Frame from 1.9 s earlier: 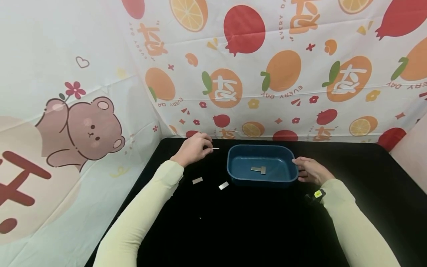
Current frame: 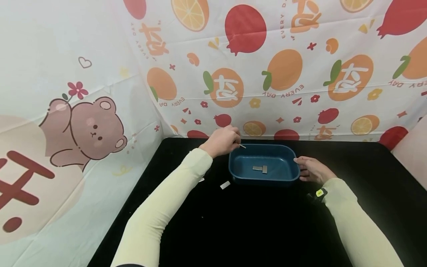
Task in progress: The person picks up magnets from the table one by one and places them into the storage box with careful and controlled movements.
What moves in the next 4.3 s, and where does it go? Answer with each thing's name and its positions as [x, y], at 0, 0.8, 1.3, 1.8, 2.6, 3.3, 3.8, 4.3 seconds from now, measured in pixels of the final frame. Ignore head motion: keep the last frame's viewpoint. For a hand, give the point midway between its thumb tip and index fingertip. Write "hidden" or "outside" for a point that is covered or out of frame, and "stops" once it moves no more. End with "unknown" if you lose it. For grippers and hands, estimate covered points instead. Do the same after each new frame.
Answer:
small silver rectangular magnet: [242, 146] [249, 150] [251, 152] [252, 154] [256, 156] stops
left hand: [229, 146] [236, 149] [240, 151] [242, 152] [245, 154] stops

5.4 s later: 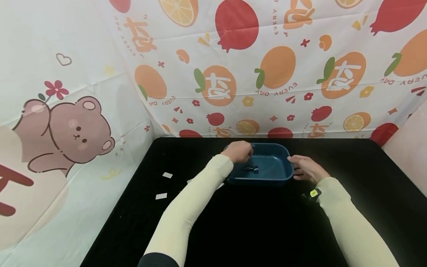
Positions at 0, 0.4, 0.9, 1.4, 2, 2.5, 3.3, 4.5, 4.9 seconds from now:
left hand: [240, 158] [237, 157] [232, 156] [225, 154] [214, 154] [202, 162] [195, 180] [202, 183] [203, 182]

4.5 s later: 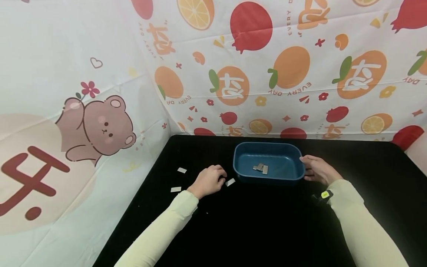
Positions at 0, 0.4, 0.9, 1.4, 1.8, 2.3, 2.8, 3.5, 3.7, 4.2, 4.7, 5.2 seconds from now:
small silver rectangular magnet: [230, 182] [230, 182] [231, 181] [232, 181] [231, 181] [230, 181] [227, 181] [227, 181] [226, 180] [226, 178] [224, 174] [221, 168]
left hand: [214, 179] [215, 178] [217, 178] [217, 181] [217, 183] [216, 185] [213, 186] [212, 183] [211, 183] [211, 181] [209, 177] [207, 171]

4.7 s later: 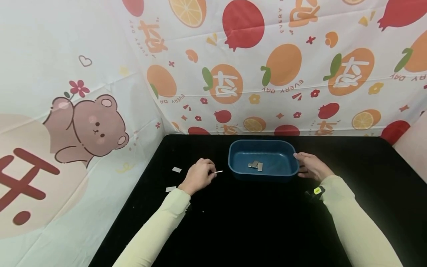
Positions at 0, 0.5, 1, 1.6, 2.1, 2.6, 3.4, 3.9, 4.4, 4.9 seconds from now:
small silver rectangular magnet: [219, 172] [216, 166] [217, 164] [226, 157] [233, 151] [239, 149] [242, 148] [246, 144] [251, 141] [253, 142]
left hand: [204, 176] [202, 170] [204, 167] [212, 160] [218, 153] [225, 151] [229, 150] [233, 146] [238, 143] [239, 143]

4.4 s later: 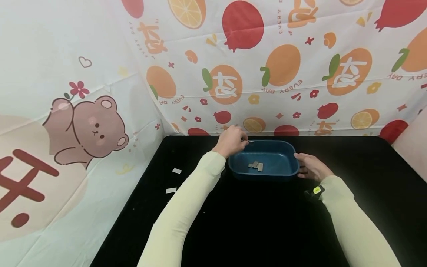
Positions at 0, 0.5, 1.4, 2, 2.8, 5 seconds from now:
small silver rectangular magnet: [251, 142] [253, 142] [254, 145] [254, 146] [255, 148] [259, 158]
left hand: [238, 143] [240, 143] [242, 146] [241, 147] [243, 147] [245, 157]

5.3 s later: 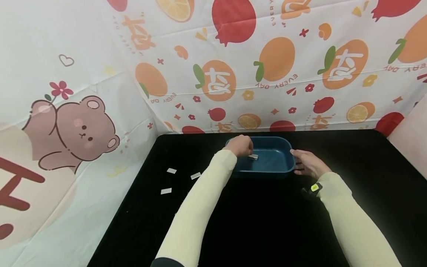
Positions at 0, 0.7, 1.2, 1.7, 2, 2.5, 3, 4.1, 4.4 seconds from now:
left hand: [241, 154] [243, 153] [237, 157] [219, 150] [217, 152] [204, 150] [190, 155] [165, 179] [157, 185]

